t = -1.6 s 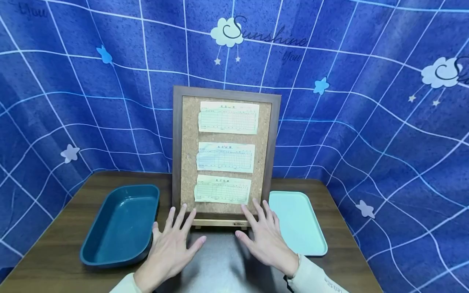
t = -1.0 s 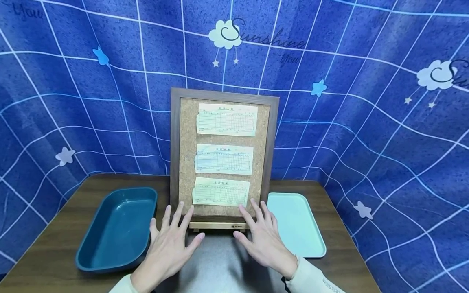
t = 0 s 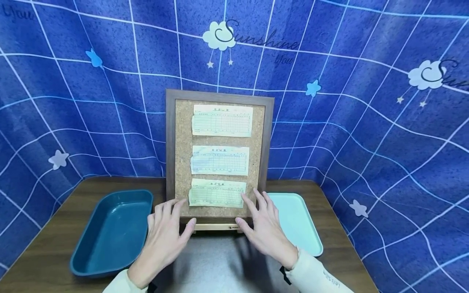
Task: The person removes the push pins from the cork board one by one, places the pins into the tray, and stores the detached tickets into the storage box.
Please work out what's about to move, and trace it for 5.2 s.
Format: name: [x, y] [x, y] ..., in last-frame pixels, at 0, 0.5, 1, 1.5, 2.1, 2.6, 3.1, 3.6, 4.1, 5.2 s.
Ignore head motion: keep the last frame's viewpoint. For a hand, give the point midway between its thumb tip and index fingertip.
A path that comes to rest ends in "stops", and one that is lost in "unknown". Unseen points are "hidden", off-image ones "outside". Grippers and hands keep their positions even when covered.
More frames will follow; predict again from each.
left hand: [185, 209] [172, 192] [176, 174] [182, 153] [184, 136] [186, 127] [190, 120] stops
right hand: [235, 206] [239, 199] [240, 187] [236, 173] [237, 157] [225, 135] [219, 114] [216, 111] stops

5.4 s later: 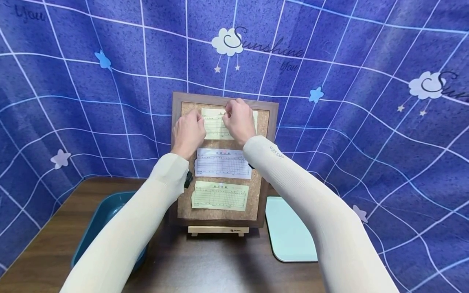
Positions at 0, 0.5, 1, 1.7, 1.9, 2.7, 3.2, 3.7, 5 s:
pale yellow paper ticket: [225, 125] [226, 125] [222, 123] [201, 120] [195, 120] [171, 124] [148, 124] [128, 128] [110, 163]
yellow push pin: hidden [228, 115] [239, 117] hidden hidden hidden hidden hidden hidden
left hand: [197, 120] [197, 120] [190, 119] [167, 113] [161, 113] [132, 114] [106, 116] [83, 121] [70, 161]
right hand: [223, 114] [224, 115] [234, 116] [257, 125] [263, 125] [281, 131] [287, 135] [290, 139] [291, 153]

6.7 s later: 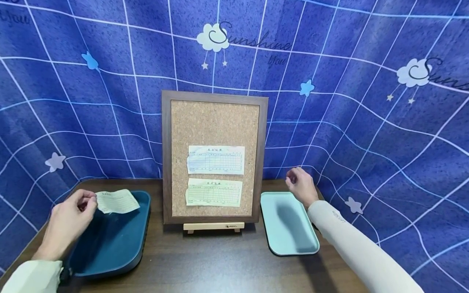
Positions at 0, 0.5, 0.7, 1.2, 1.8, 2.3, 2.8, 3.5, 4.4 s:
pale yellow paper ticket: [116, 202] [126, 206] [127, 215] [131, 220] [130, 221] [132, 220] [132, 223] [128, 229] [121, 223]
left hand: [89, 199] [93, 211] [96, 217] [100, 231] [104, 244] [106, 248] [105, 252] [104, 250] [130, 228]
right hand: [282, 178] [283, 185] [282, 189] [280, 199] [276, 215] [274, 220] [275, 220] [273, 217] [269, 201]

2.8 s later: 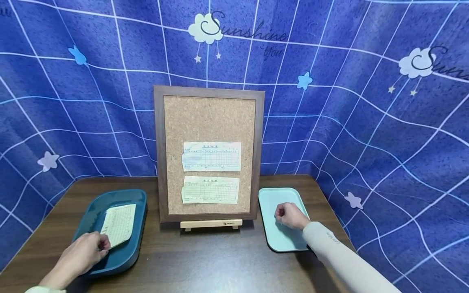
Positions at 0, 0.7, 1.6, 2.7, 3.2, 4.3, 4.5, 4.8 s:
pale yellow paper ticket: [117, 226] [113, 233] [93, 232] stops
left hand: [101, 252] [99, 250] [125, 228] [141, 217] [154, 204] [169, 177] [170, 174] [171, 170]
right hand: [273, 217] [271, 213] [267, 197] [255, 190] [246, 184] [227, 172] [225, 170] [220, 165]

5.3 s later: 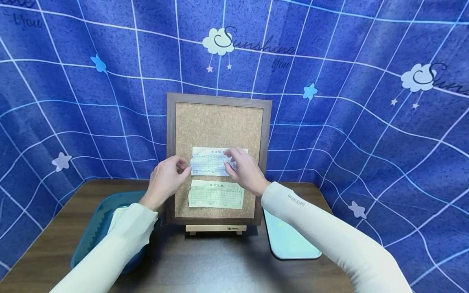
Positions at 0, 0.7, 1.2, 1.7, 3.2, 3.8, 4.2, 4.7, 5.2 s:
white and blue paper ticket: [220, 162] [220, 162] [219, 162] [218, 162] [218, 162] [212, 160] [204, 161] [195, 161] [184, 161]
white push pin: [219, 152] [219, 152] [219, 152] [218, 152] [217, 152] [223, 154] [230, 156] [237, 159] [246, 162]
left hand: [184, 166] [187, 163] [188, 160] [188, 159] [187, 159] [180, 156] [171, 155] [161, 157] [149, 158]
right hand: [221, 159] [214, 153] [213, 152] [213, 152] [213, 154] [219, 157] [226, 160] [233, 164] [242, 166]

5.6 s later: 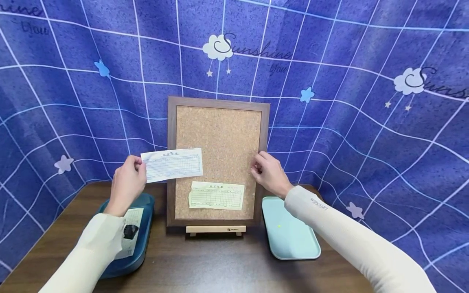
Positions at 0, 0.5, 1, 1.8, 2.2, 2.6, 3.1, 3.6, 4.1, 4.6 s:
white and blue paper ticket: [172, 164] [153, 172] [137, 181] [119, 203] [111, 218] [113, 229] [119, 231] [124, 229] stops
white push pin: hidden hidden hidden hidden hidden hidden [279, 206] [279, 216] [282, 224] [283, 226]
left hand: [137, 163] [116, 172] [97, 183] [80, 206] [74, 219] [79, 228] [87, 237] [103, 244] [111, 248] [114, 254]
right hand: [249, 167] [259, 170] [265, 170] [269, 180] [273, 191] [277, 197] [274, 205] [274, 216] [279, 224] [280, 226]

